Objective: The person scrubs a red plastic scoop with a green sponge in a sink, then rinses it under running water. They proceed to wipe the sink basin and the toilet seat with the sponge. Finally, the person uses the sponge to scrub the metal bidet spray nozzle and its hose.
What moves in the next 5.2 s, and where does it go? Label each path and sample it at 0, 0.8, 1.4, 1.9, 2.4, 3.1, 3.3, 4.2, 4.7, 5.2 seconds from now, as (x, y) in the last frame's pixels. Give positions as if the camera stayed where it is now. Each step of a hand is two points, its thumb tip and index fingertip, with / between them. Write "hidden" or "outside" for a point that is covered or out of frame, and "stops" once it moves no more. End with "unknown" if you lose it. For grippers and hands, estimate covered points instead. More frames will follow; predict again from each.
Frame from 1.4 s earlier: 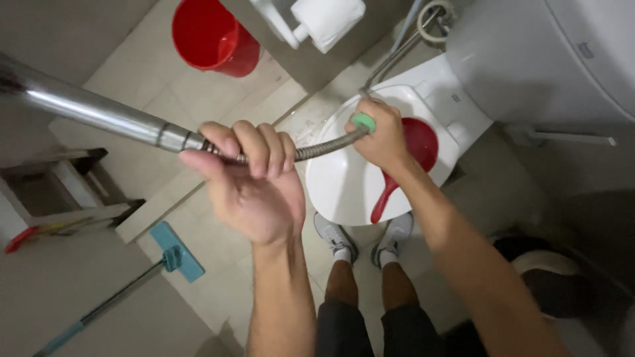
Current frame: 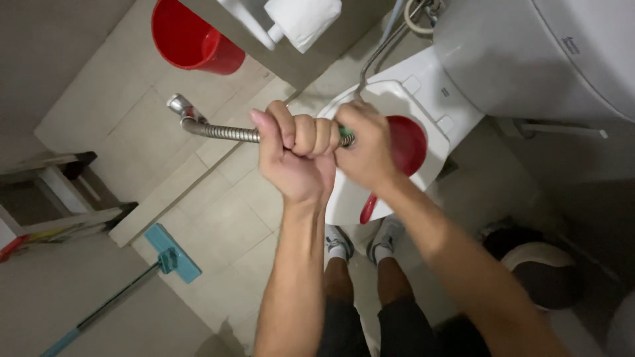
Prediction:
chrome bidet sprayer with hose: (189, 116) (179, 115) (144, 100) (165, 86) (198, 121) (239, 115) (273, 114) (356, 89) (390, 84) (410, 93)
green sponge: (345, 135) (346, 135) (362, 118) (362, 128) (387, 92) (397, 143) (395, 147) (367, 108) (396, 79) (419, 75)
left hand: (241, 114)/(281, 143) (234, 113)/(277, 144) (246, 117)/(288, 157) (271, 103)/(306, 144) (214, 118)/(236, 83) (330, 142)/(324, 130) (350, 146)/(348, 138) (352, 106)/(365, 82) (381, 112)/(382, 86) (404, 125)/(385, 80)
right hand: (331, 129)/(345, 127) (332, 138)/(344, 133) (348, 116)/(362, 117) (347, 126)/(352, 107) (372, 95)/(379, 97) (410, 155)/(391, 133) (399, 154)/(391, 135) (365, 120)/(380, 79) (407, 96)/(403, 85) (421, 99)/(415, 81)

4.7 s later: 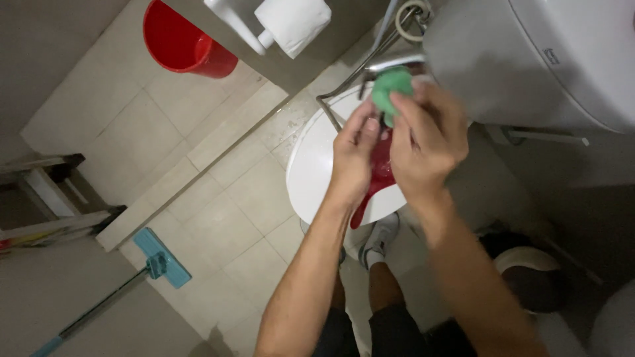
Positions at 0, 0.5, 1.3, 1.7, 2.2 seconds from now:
chrome bidet sprayer with hose: (385, 94) (404, 104) (409, 81) (410, 78) (399, 98)
green sponge: (391, 91) (413, 88) (394, 117) (396, 107) (415, 79)
left hand: (375, 122)/(376, 95) (397, 135)/(379, 90) (393, 137)/(390, 91) (386, 135)/(392, 99) (366, 117)/(392, 107)
right hand: (401, 108)/(397, 97) (414, 111)/(409, 93) (403, 126)/(391, 114) (409, 127)/(397, 104) (425, 99)/(414, 77)

